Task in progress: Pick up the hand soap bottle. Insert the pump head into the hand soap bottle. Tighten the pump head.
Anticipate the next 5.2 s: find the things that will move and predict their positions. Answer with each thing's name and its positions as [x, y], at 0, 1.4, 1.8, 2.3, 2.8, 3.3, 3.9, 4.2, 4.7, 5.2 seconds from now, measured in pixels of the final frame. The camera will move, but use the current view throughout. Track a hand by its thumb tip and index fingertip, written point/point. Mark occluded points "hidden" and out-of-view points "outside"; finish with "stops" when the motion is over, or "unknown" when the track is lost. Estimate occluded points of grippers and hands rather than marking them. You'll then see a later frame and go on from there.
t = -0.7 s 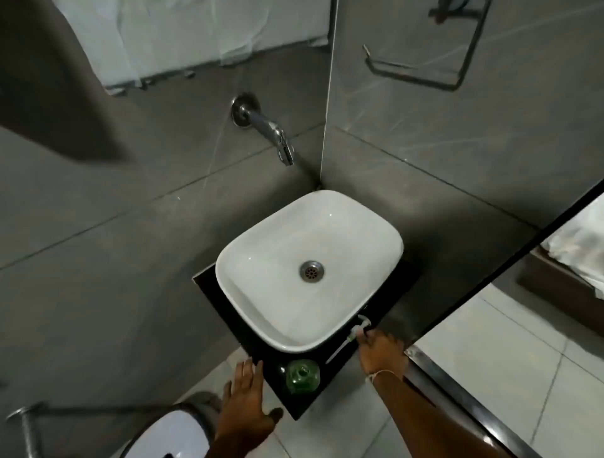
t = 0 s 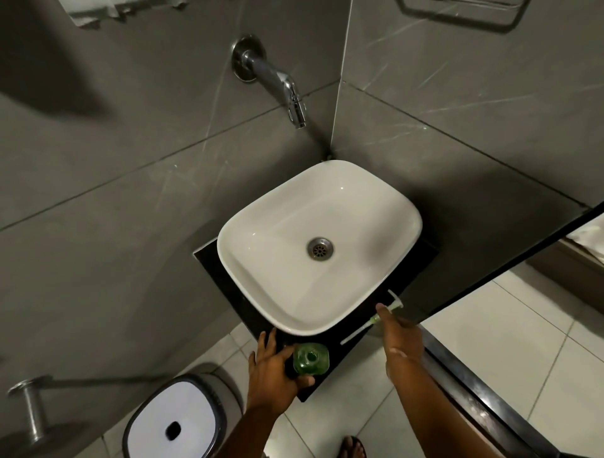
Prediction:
white soap pump head with tube: [381, 314] [307, 357] [309, 353] [312, 356] [310, 353] [315, 356] [311, 357] [310, 354] [312, 352] [315, 354]
right hand: [378, 305]/[377, 323] [304, 362]/[311, 346] [301, 363]/[314, 356] [299, 362]/[321, 364] [300, 361]/[310, 350] [295, 365]/[315, 354] [298, 369]/[310, 342] [292, 365]/[312, 345] [302, 365]/[311, 345] [298, 364]/[315, 351]

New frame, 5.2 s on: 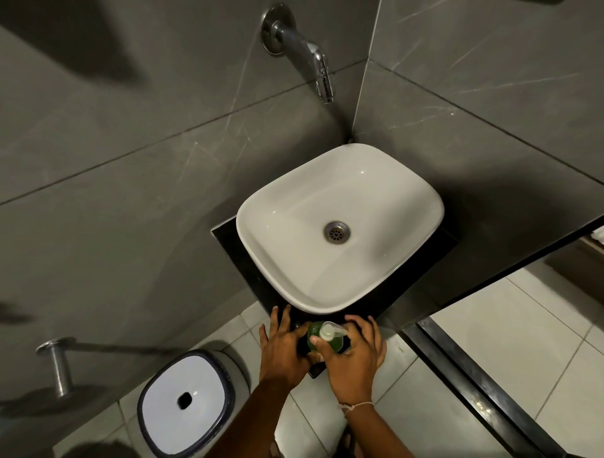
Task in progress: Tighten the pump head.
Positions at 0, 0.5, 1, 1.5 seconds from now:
right hand: [312, 340]/[330, 328] [309, 339]/[328, 330] [330, 327]/[321, 317] [325, 331]/[325, 319]

